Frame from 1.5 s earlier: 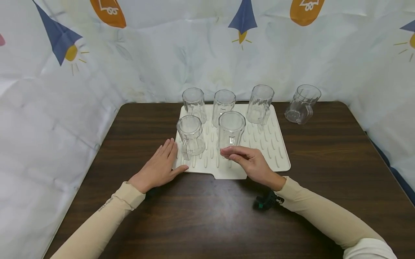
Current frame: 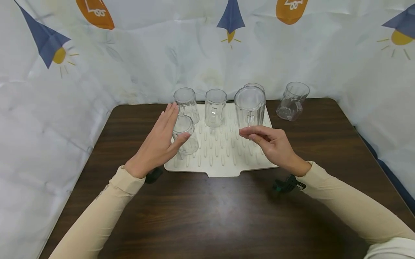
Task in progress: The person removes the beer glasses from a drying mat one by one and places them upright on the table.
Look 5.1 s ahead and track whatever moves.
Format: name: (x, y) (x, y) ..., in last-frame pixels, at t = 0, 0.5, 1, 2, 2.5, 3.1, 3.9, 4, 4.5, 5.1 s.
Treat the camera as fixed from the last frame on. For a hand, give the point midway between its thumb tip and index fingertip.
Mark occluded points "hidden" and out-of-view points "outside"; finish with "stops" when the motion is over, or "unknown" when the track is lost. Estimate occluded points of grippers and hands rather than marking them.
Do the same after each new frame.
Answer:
clear glass beer mug: (250, 109) (260, 103) (266, 103) (272, 111) (269, 119) (264, 125) (263, 128) stops
left hand: (177, 120) (202, 116) (217, 118) (228, 121) (235, 121) (242, 127) (244, 133) stops
right hand: (240, 137) (250, 132) (259, 131) (273, 135) (271, 143) (264, 152) (262, 155) (261, 155) (260, 156) (259, 151)

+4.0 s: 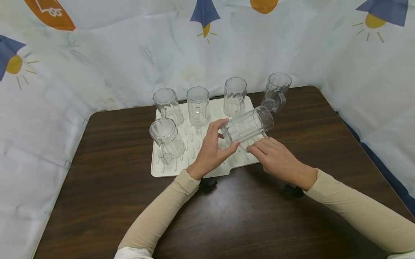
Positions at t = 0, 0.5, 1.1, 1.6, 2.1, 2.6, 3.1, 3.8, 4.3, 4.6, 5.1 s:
clear glass beer mug: (248, 124) (247, 126) (247, 126) (245, 124) (244, 121) (243, 116) (243, 114) stops
left hand: (228, 131) (227, 132) (227, 131) (225, 130) (223, 127) (223, 122) (222, 120) stops
right hand: (248, 152) (246, 154) (245, 149) (257, 134) (269, 126) (265, 127) (260, 129) (258, 126) (259, 123) (261, 124) (262, 125)

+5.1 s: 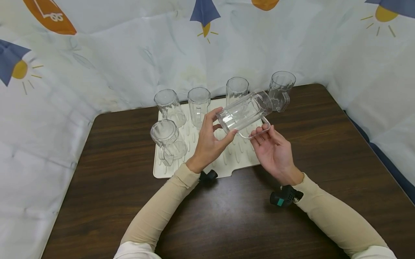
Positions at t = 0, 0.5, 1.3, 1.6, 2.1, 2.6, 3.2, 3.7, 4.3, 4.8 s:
clear glass beer mug: (244, 112) (245, 112) (251, 110) (255, 108) (262, 101) (269, 97) (283, 86) (298, 76) (316, 66) (330, 64)
left hand: (223, 119) (223, 119) (223, 117) (219, 116) (208, 113) (186, 116) (157, 124) (143, 135) (138, 145) (143, 155)
right hand: (263, 127) (264, 127) (272, 125) (275, 123) (284, 118) (294, 112) (311, 105) (327, 96) (342, 85) (350, 82)

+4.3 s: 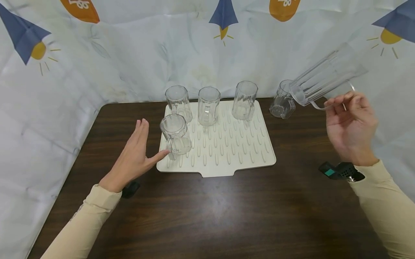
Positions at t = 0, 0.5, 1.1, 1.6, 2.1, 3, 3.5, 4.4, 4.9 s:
clear glass beer mug: (327, 76) (339, 75) (338, 82) (329, 89) (320, 95) (311, 102) (309, 101) stops
left hand: (149, 136) (152, 147) (156, 153) (158, 156) (159, 157) stops
right hand: (350, 96) (357, 94) (350, 97) (338, 101) (327, 105) (314, 111) stops

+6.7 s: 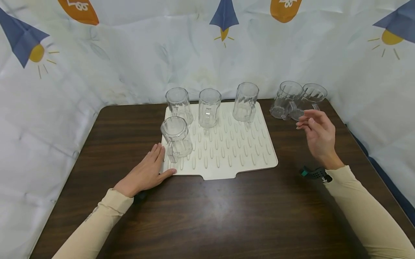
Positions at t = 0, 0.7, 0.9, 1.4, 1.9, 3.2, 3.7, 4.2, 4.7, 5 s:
right hand: (303, 115) (267, 127) (258, 130) (238, 137) (221, 145) (196, 153) (185, 154) (175, 157) (168, 159) (165, 159)

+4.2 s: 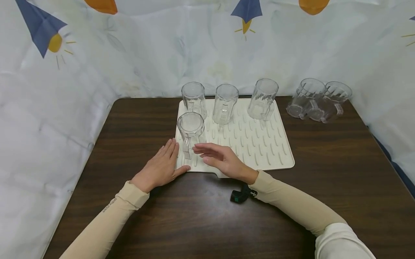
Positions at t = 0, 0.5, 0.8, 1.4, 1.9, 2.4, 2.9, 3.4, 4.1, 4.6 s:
clear glass beer mug: (192, 132) (192, 132) (192, 132) (192, 132) (193, 134) (192, 135) (194, 134) (195, 135) (201, 135) (208, 133)
right hand: (191, 154) (184, 156) (180, 156) (177, 156) (178, 158) (181, 158) (186, 157) (190, 157) (197, 156) (204, 154)

